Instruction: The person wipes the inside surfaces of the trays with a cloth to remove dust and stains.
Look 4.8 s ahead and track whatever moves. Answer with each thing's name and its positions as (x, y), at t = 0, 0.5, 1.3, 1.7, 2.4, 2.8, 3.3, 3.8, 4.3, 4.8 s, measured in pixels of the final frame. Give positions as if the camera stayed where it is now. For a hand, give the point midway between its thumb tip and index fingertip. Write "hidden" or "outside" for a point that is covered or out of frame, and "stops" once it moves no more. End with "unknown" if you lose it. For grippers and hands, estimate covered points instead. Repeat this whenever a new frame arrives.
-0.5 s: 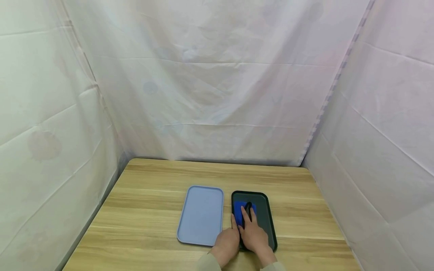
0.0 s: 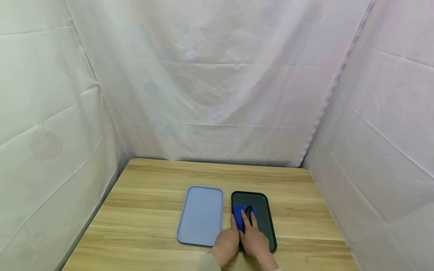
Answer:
folded blue cloth with black trim: (246, 222) (246, 223) (254, 224) (258, 225) (258, 223) (257, 217) (257, 212) (257, 211) stops
right hand: (240, 223) (240, 224) (250, 225) (254, 225) (254, 222) (254, 216) (253, 211) (253, 209) (254, 208) (258, 205)

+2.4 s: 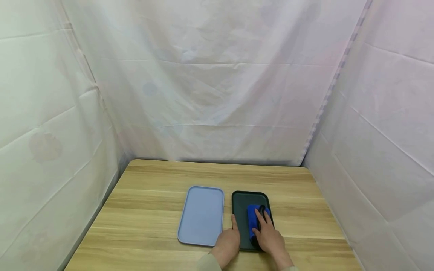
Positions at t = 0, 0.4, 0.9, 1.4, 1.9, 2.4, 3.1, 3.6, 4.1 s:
folded blue cloth with black trim: (258, 223) (258, 217) (257, 212) (257, 210) (257, 209) (259, 207) (277, 203) (280, 205) (279, 206)
right hand: (255, 222) (254, 216) (254, 210) (253, 209) (254, 208) (258, 205) (277, 199) (280, 202) (280, 205)

